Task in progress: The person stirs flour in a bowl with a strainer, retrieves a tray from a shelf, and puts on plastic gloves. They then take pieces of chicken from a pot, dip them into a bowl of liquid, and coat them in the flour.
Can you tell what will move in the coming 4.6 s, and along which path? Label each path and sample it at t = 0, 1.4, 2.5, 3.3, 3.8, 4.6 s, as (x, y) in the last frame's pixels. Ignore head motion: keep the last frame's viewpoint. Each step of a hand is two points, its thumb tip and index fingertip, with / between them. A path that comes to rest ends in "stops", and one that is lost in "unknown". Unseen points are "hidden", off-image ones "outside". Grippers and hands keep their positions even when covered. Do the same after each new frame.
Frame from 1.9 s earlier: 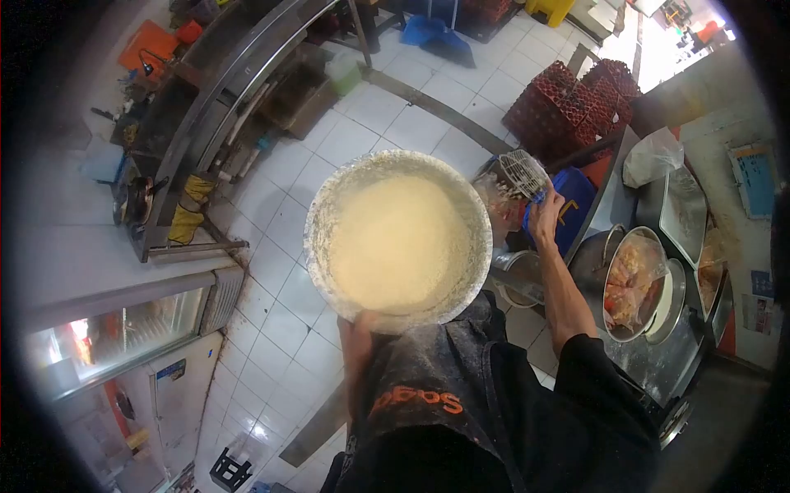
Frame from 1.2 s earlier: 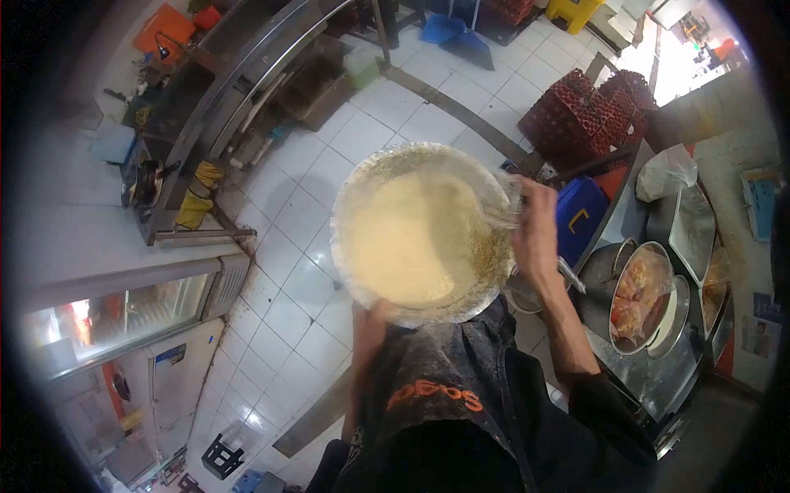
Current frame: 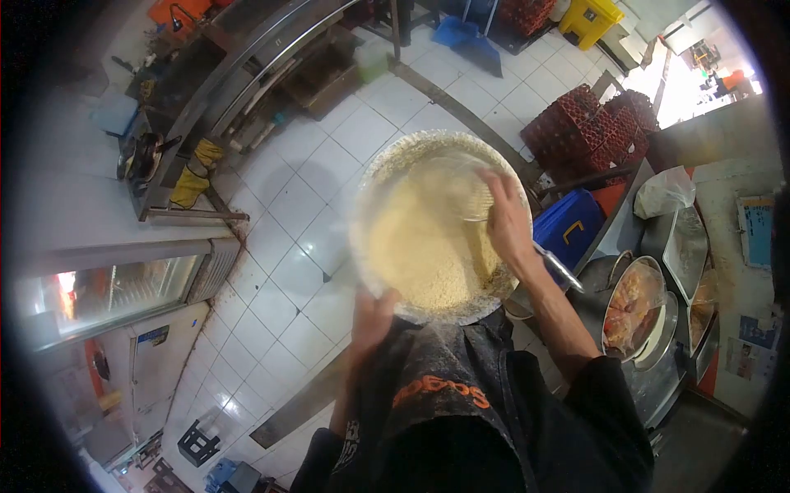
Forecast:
long-handled wire strainer: (454, 191) (424, 237) (433, 241) (441, 213) (414, 212) (440, 224)
right hand: (497, 213)/(479, 170) (460, 240)/(455, 235) (486, 255)/(443, 232) (475, 224)/(428, 203) (489, 233)/(430, 192) (506, 243)/(464, 208)

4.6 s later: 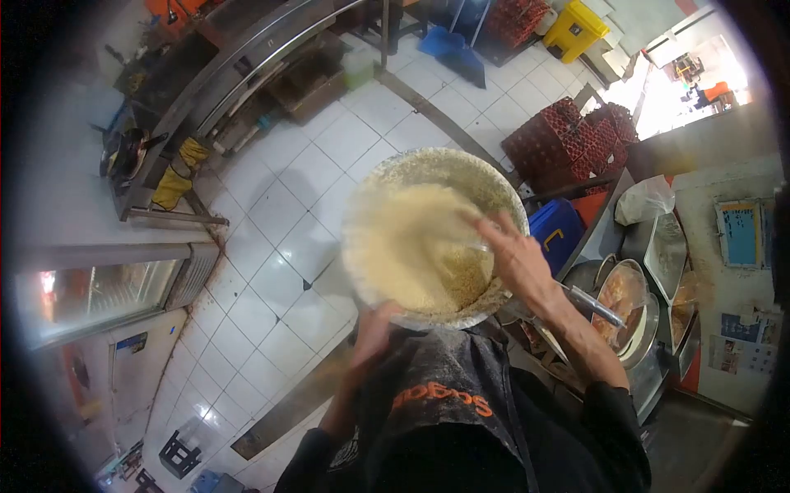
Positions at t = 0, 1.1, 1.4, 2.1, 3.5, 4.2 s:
long-handled wire strainer: (438, 228) (441, 226) (433, 215) (418, 224) (443, 226) (448, 223)
right hand: (501, 247)/(463, 213) (462, 254)/(472, 215) (448, 236)/(465, 205) (436, 240)/(422, 192) (472, 243)/(477, 215) (477, 242)/(480, 219)

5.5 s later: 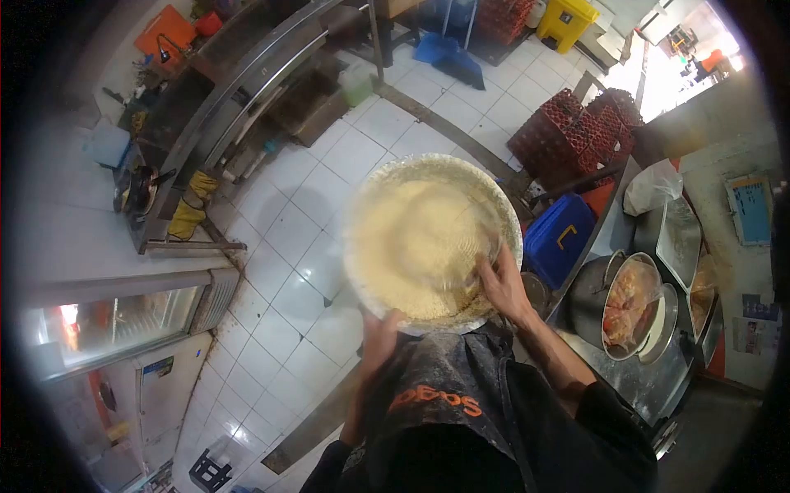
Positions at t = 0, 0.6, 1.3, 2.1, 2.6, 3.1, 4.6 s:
large bowl of flour: (432, 244) (430, 244) (416, 250) (393, 248) (413, 248) (432, 230) (435, 249)
long-handled wire strainer: (449, 237) (460, 228) (548, 197) (556, 188) (565, 175) (537, 182) (416, 221)
left hand: (399, 309)/(382, 290) (396, 310)/(384, 291) (385, 318)/(378, 301) (376, 325)/(372, 310) (385, 302)/(373, 281) (396, 291)/(382, 270) (399, 306)/(386, 285)
right hand: (478, 254)/(484, 221) (488, 249)/(494, 218) (564, 225)/(573, 194) (563, 220)/(580, 192) (564, 214)/(591, 190) (546, 227)/(565, 199) (456, 230)/(440, 203)

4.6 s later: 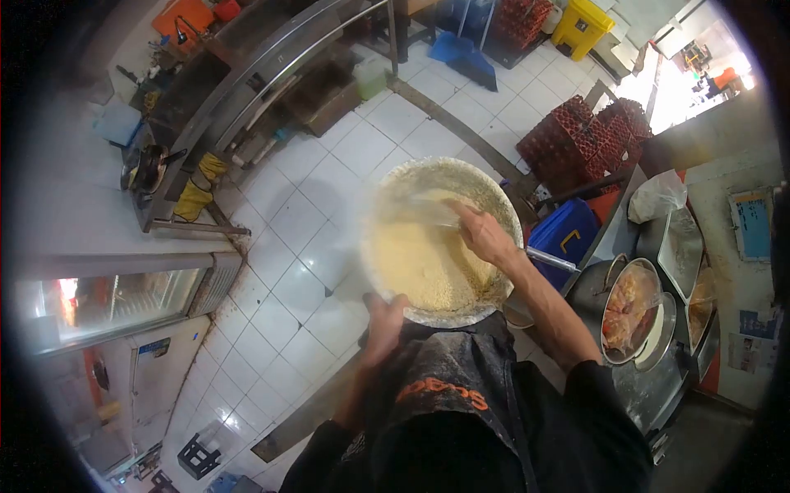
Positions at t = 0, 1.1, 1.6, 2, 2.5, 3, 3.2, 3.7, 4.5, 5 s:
large bowl of flour: (442, 242) (442, 237) (444, 233) (445, 233) (441, 234) (437, 235) (437, 235) (433, 236) (431, 238) (421, 241)
long-handled wire strainer: (426, 212) (434, 233) (450, 238) (451, 235) (457, 221) (451, 230) (446, 226) (452, 223) (449, 237) (514, 203)
left hand: (403, 296)/(392, 274) (406, 289)/(397, 267) (408, 288)/(397, 266) (408, 286)/(397, 265) (405, 289)/(395, 269) (401, 288)/(386, 270) (400, 287)/(390, 275) (400, 288)/(391, 267) (399, 291)/(385, 270) (391, 295)/(376, 276)
right hand: (464, 224)/(450, 196) (470, 237)/(467, 224) (490, 232)/(489, 218) (490, 232)/(491, 216) (488, 231)/(488, 214) (490, 230)/(491, 213) (488, 231)/(489, 211) (492, 231)/(493, 211) (489, 239)/(494, 216) (526, 226)/(537, 206)

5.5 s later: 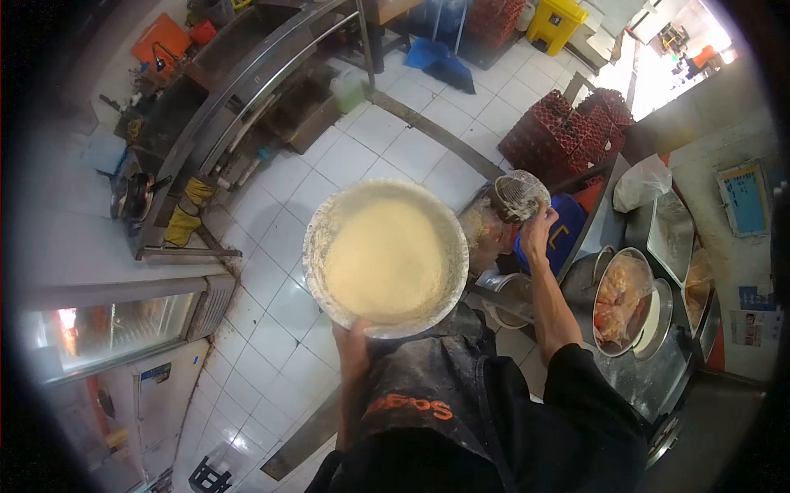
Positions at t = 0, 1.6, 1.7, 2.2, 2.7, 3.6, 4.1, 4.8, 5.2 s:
large bowl of flour: (385, 258) (373, 270) (387, 285) (517, 415) (608, 432) (657, 386) (661, 381) (661, 381) hidden
long-handled wire strainer: (520, 195) (491, 326) (490, 346) (495, 438) (482, 458) (557, 412) (536, 381) hidden hidden
left hand: (368, 317)/(347, 294) (329, 298)/(332, 296) (334, 315)/(340, 294) (465, 416)/(466, 388) (585, 426)/(597, 410) (642, 387)/(640, 372) (552, 416)/(546, 404) (412, 491)/(409, 489) (356, 398)/(348, 390)
right hand: (532, 223)/(539, 195) (486, 354)/(480, 360) (483, 373)/(478, 377) (475, 453)/(474, 449) (465, 466)/(463, 464) (546, 437)/(546, 431) (548, 382)/(543, 376) (516, 340)/(520, 337) (485, 363)/(491, 362)

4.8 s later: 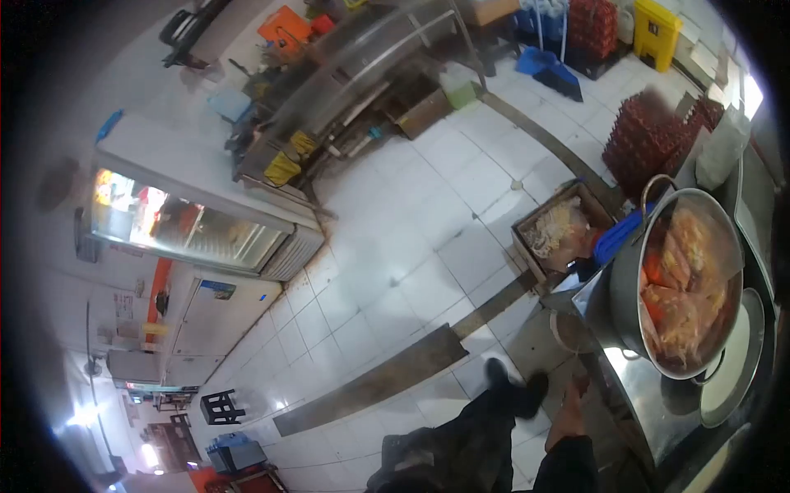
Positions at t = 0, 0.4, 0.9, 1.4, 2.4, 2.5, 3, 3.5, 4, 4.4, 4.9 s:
stainless steel tray: hidden outside outside outside outside outside outside outside outside outside (173, 5)
left hand: (365, 485)/(365, 483) (363, 354)/(362, 345) (347, 270)/(347, 264) (198, 103)/(195, 104) (208, 4)/(207, 3) (209, 3)/(207, 3) (206, 2)/outside outside (188, 2)/outside (169, 9)/outside (154, 22)/(151, 20)
right hand: (574, 376)/(580, 374) (524, 383)/(532, 385) (400, 56)/(404, 51) outside outside outside outside outside outside stops

